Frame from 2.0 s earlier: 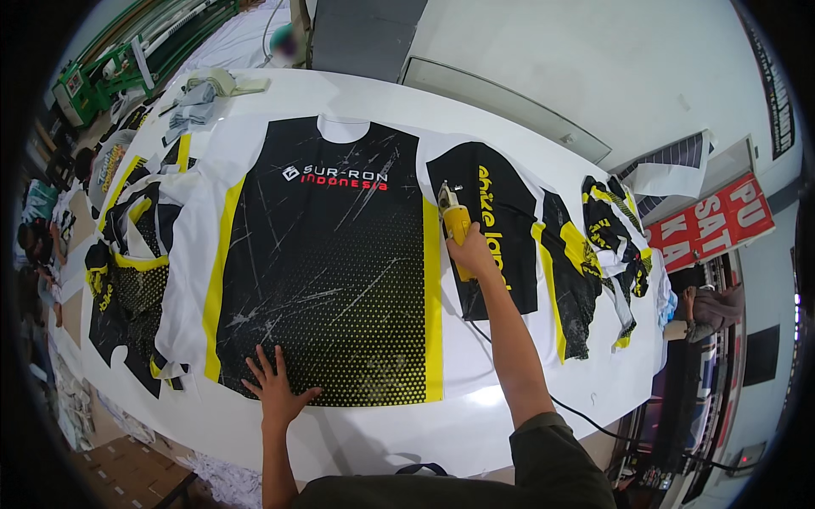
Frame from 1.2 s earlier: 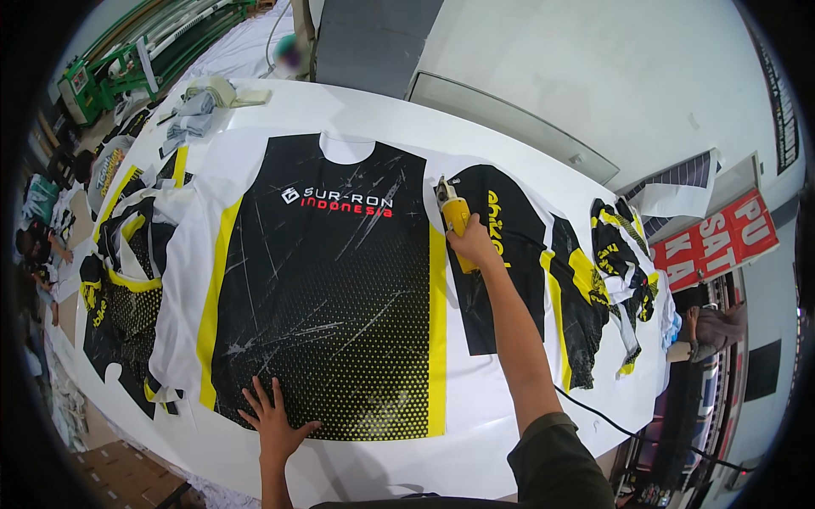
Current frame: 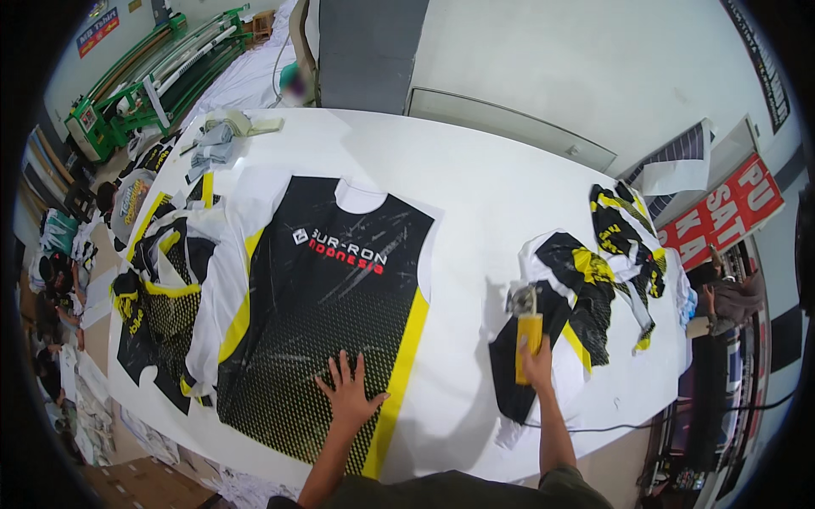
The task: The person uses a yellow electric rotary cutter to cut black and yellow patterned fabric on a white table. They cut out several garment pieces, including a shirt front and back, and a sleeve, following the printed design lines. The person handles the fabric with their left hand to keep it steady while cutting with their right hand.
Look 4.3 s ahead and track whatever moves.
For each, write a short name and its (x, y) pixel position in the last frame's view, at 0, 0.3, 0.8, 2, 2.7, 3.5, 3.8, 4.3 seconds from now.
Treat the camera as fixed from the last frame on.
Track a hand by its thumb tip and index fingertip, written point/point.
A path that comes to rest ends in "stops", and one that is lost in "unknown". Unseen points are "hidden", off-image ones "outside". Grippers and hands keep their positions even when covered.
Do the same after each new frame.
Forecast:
yellow electric rotary cutter: (528, 333) (481, 426) (446, 402) (435, 366) (450, 336) (470, 303) (501, 293) (435, 440)
black and yellow SUR-RON shirt panel: (326, 312) (324, 338) (318, 353) (318, 349) (318, 347) (319, 349) (305, 348) (280, 357)
black and yellow ebike sleeve fabric sheet: (555, 318) (551, 347) stops
left hand: (383, 396)/(352, 357) (358, 440)/(332, 388) (348, 450)/(328, 398) (359, 450)/(337, 398) (361, 450)/(341, 402) (363, 449)/(341, 402) (339, 450)/(322, 400) (335, 408)/(310, 369)
right hand: (523, 343)/(533, 340) (479, 448)/(498, 431) (444, 422)/(464, 407) (421, 384)/(446, 381) (430, 346)/(461, 349) (451, 311)/(483, 315) (487, 301)/(515, 305) (429, 459)/(454, 445)

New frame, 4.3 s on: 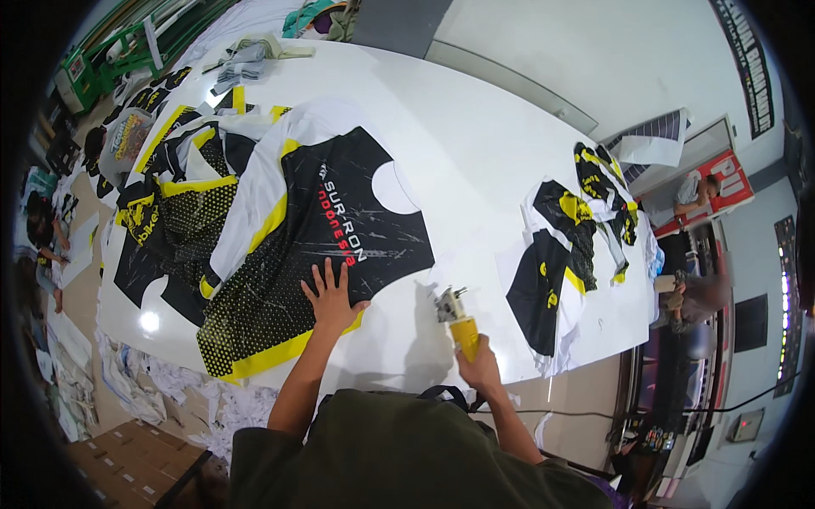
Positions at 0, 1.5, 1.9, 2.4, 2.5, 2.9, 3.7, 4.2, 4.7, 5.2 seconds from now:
yellow electric rotary cutter: (462, 331) (433, 304) (430, 266) (432, 288) (431, 304) (414, 264) (396, 207) (379, 147) (380, 194) (535, 260)
black and yellow SUR-RON shirt panel: (312, 255) hidden hidden (284, 284) (284, 288) (286, 282) (289, 283) (290, 284) (298, 295) (418, 212)
right hand: (460, 350)/(479, 337) (425, 324)/(446, 318) (423, 287)/(443, 280) (431, 312)/(450, 298) (431, 324)/(449, 309) (413, 287)/(432, 275) (394, 227)/(413, 214) (376, 159)/(396, 148) (382, 203)/(384, 200) (531, 268)/(530, 267)

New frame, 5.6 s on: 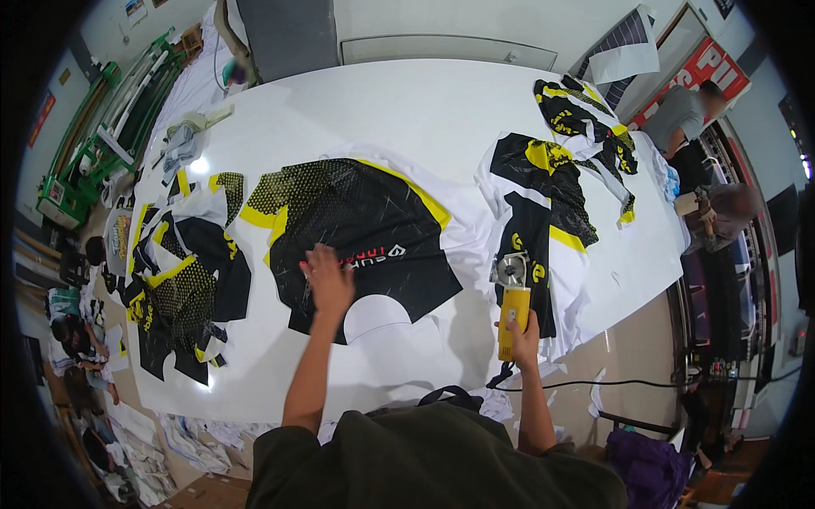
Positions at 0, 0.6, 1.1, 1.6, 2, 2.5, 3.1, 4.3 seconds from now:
yellow electric rotary cutter: (514, 307) (453, 364) (437, 361) (437, 347) (434, 337) (431, 325) (423, 308) (404, 295)
black and yellow SUR-RON shirt panel: (357, 229) (348, 238) (340, 242) (339, 242) (335, 242) (335, 242) (336, 241) (325, 243)
left hand: (349, 267)/(328, 248) (345, 340)/(337, 323) (330, 371)/(318, 354) stops
right hand: (510, 320)/(516, 309) (456, 386)/(474, 366) (436, 382)/(455, 368) (435, 370)/(454, 356) (433, 359)/(451, 346) (434, 346)/(450, 329) (433, 331)/(442, 307) (421, 310)/(419, 283)

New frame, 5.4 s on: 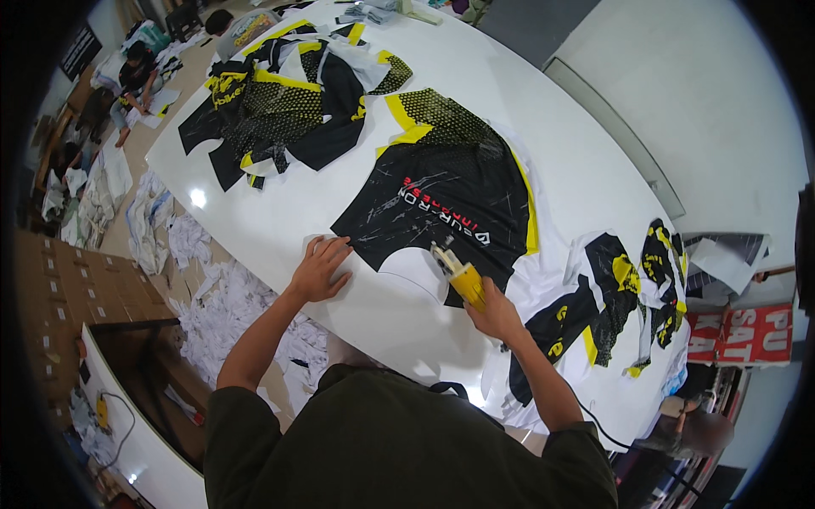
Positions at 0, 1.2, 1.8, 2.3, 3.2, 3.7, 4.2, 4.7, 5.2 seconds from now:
yellow electric rotary cutter: (465, 281) (377, 321) (382, 310) (387, 292) (412, 284) (418, 289) (398, 396) (444, 405) (534, 381)
black and yellow SUR-RON shirt panel: (446, 185) (451, 189) (453, 186) (455, 185) (449, 179) (436, 186) (423, 193) (434, 208) (477, 263)
left hand: (347, 275)/(349, 249) (365, 256)/(396, 223) unknown
right hand: (468, 306)/(483, 285) (356, 333)/(379, 342) (361, 320)/(386, 330) (363, 298)/(383, 314) (392, 280)/(405, 301) (398, 285)/(413, 310) (381, 397)/(389, 407) (432, 405)/(441, 411) (520, 381)/(528, 387)

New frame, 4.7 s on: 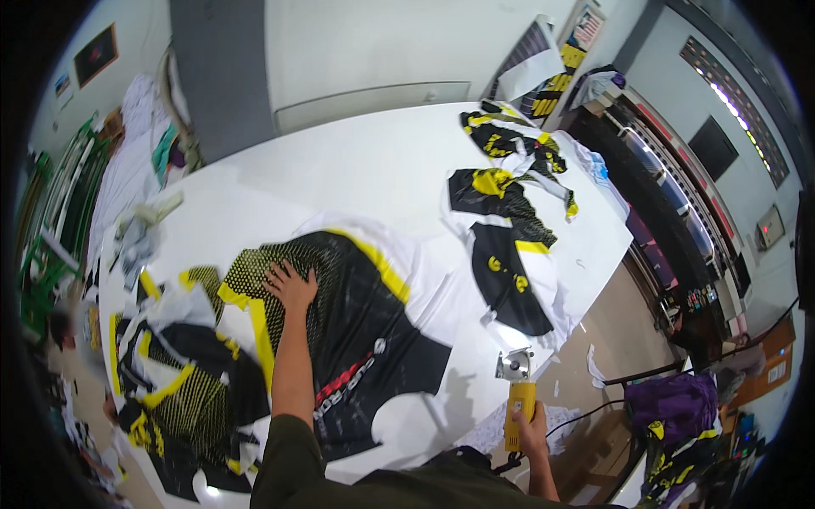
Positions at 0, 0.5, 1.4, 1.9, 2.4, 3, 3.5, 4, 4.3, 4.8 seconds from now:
yellow electric rotary cutter: (520, 398) (536, 318) (488, 339) (444, 374) (425, 372) (404, 357) (379, 334) (361, 313) (358, 300) (360, 282)
black and yellow SUR-RON shirt panel: (344, 324) (412, 317) (268, 266) (269, 299) hidden hidden (271, 299) (269, 294) (270, 294) (273, 303)
left hand: (313, 274)/(286, 262) (414, 283)/(405, 256) (329, 347)/(291, 323) (360, 376)/(308, 346) unknown
right hand: (515, 408)/(523, 402) (532, 331)/(539, 324) (488, 353)/(493, 341) (456, 390)/(463, 371) (434, 389)/(443, 369) (413, 376)/(424, 356) (384, 353)/(397, 338) (359, 332)/(379, 318) (353, 319)/(376, 305) (351, 299)/(378, 285)

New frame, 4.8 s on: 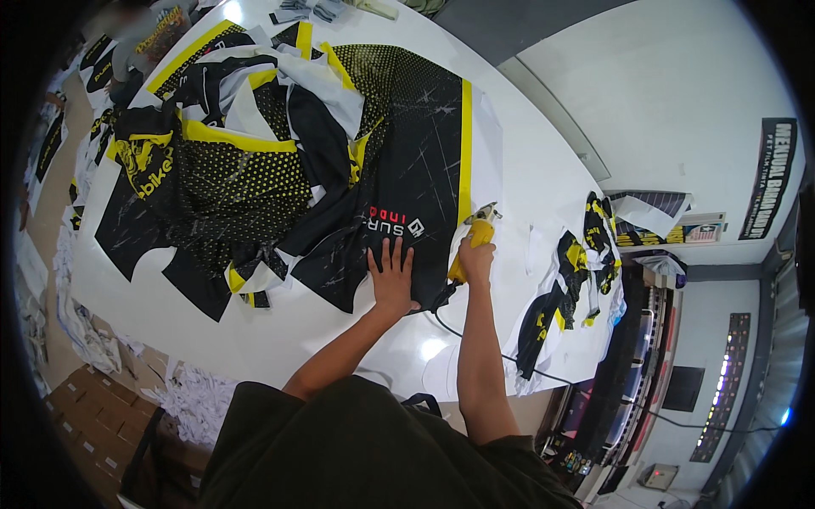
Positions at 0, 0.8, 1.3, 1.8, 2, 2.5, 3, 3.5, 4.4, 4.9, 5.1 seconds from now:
yellow electric rotary cutter: (480, 233) (467, 276) (470, 252) (477, 208) (479, 191) (484, 154) (485, 125) (490, 207) (513, 403) (540, 386) (547, 365)
black and yellow SUR-RON shirt panel: (412, 177) (408, 192) (410, 189) (412, 186) (407, 182) (407, 183) (409, 177) (404, 201) hidden hidden hidden
black and yellow ebike sleeve fabric sheet: (553, 299) (553, 299) (553, 299) (553, 299) (553, 299) (553, 299) (553, 299) (553, 299) (553, 299) (543, 303) (512, 246)
right hand: (465, 237)/(485, 247) (454, 291)/(472, 291) (459, 267)/(478, 266) (466, 221)/(484, 222) (469, 203)/(486, 203) (475, 166)/(493, 164) (476, 132)/(495, 133) (484, 217)/(497, 219) (508, 408)/(509, 409) (536, 391)/(535, 393) (545, 369)/(541, 371)

